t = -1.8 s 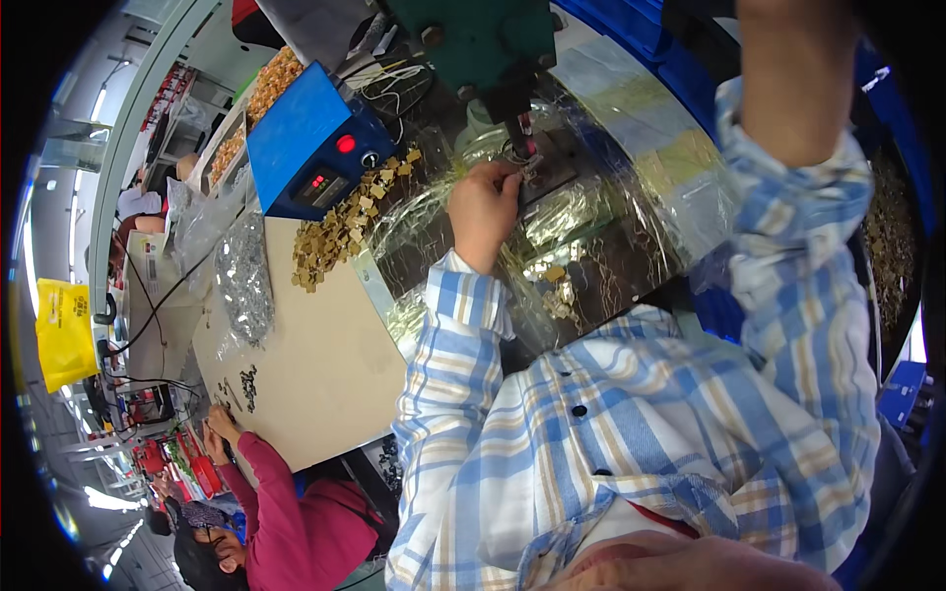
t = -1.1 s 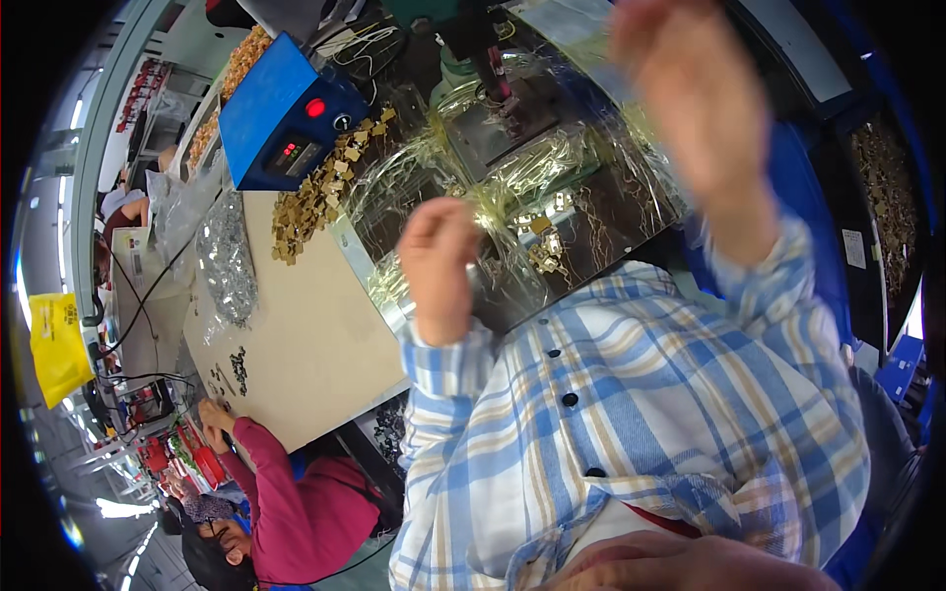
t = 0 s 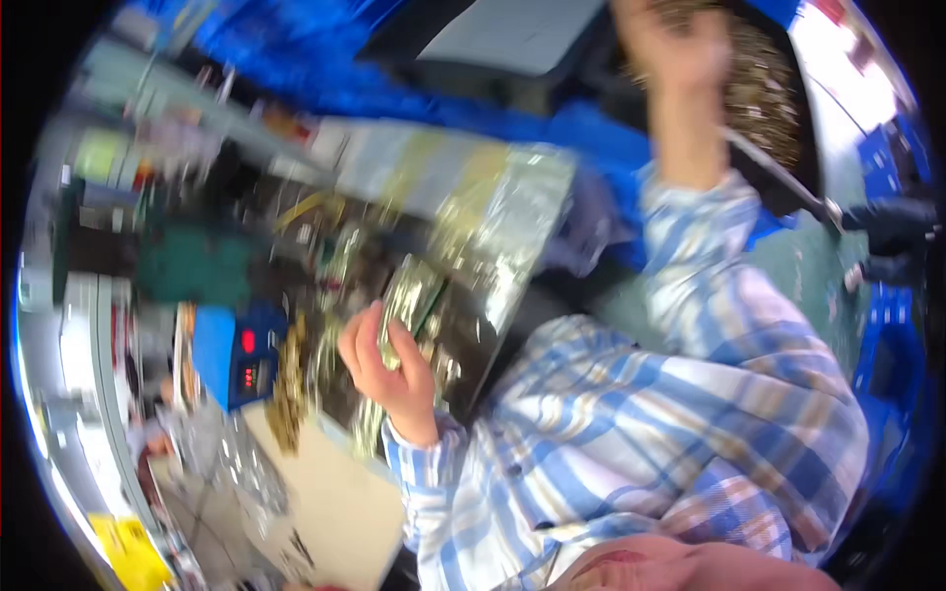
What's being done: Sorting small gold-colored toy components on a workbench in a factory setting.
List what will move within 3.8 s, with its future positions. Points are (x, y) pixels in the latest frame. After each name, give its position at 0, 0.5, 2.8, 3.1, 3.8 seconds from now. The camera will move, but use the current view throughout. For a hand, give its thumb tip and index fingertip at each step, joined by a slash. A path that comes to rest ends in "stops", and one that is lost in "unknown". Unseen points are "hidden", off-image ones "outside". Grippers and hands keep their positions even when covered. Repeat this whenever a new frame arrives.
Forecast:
left hand: (391, 322)/(375, 303) (366, 381)/(355, 379) (352, 325)/(353, 322) (448, 348)/(436, 340) (412, 397)/(404, 387)
right hand: outside (456, 192)/(450, 201) unknown

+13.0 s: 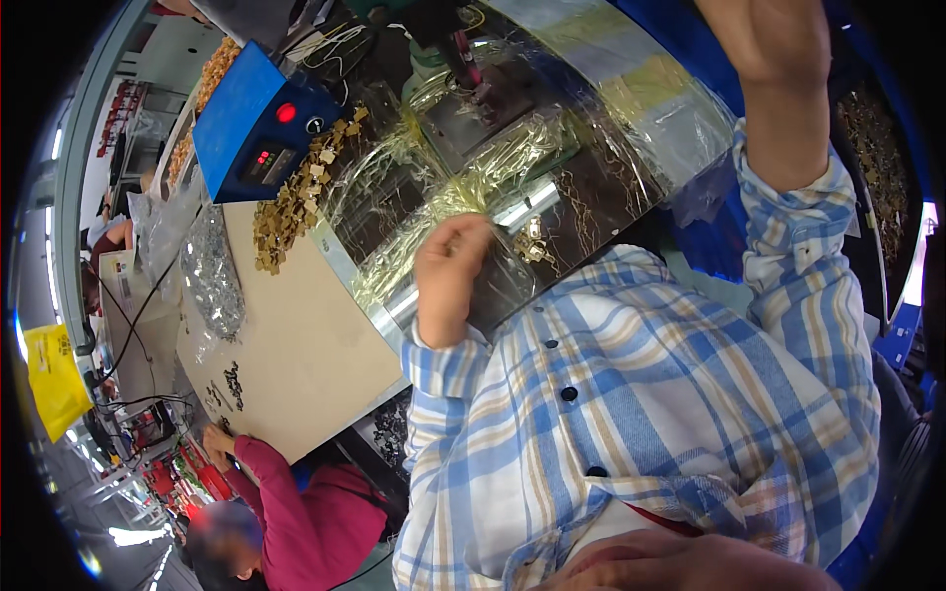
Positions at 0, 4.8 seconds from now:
small gold component: (534, 230) (475, 130)
left hand: (474, 227)/(488, 224) (462, 140)/(459, 136)

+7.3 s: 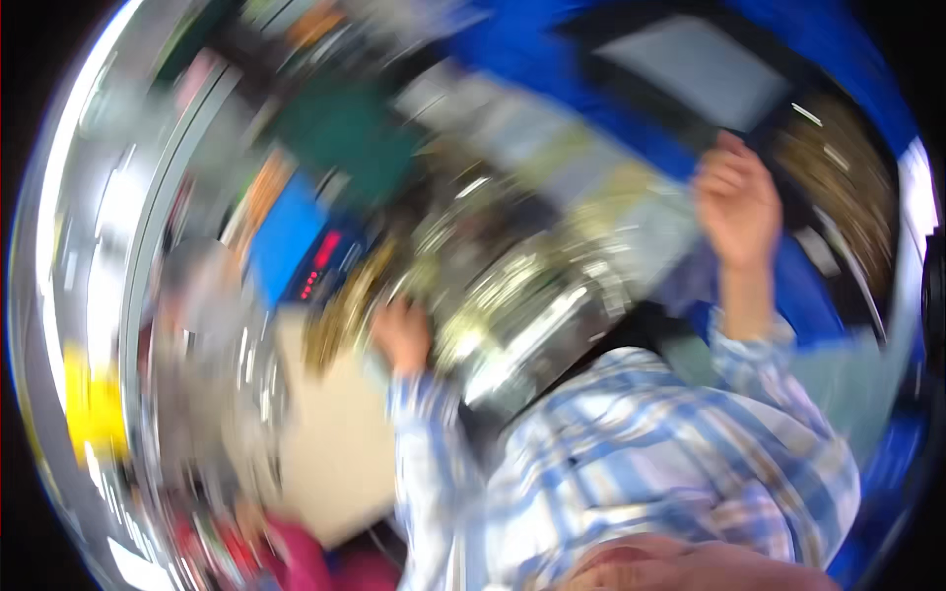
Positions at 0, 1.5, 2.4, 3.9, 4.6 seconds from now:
bunch of small dark metal pieces: (268, 470) (268, 470) (276, 460) hidden (455, 336)
left hand: (418, 312)/(418, 301) (390, 415)/(387, 409) (270, 454)/(267, 460) (454, 318)/(433, 306) (429, 336)/(424, 335)
right hand: (749, 154)/(728, 135) (507, 382)/(282, 222) (508, 411)/(481, 427) (544, 402)/(522, 393) (536, 248)/(506, 239)

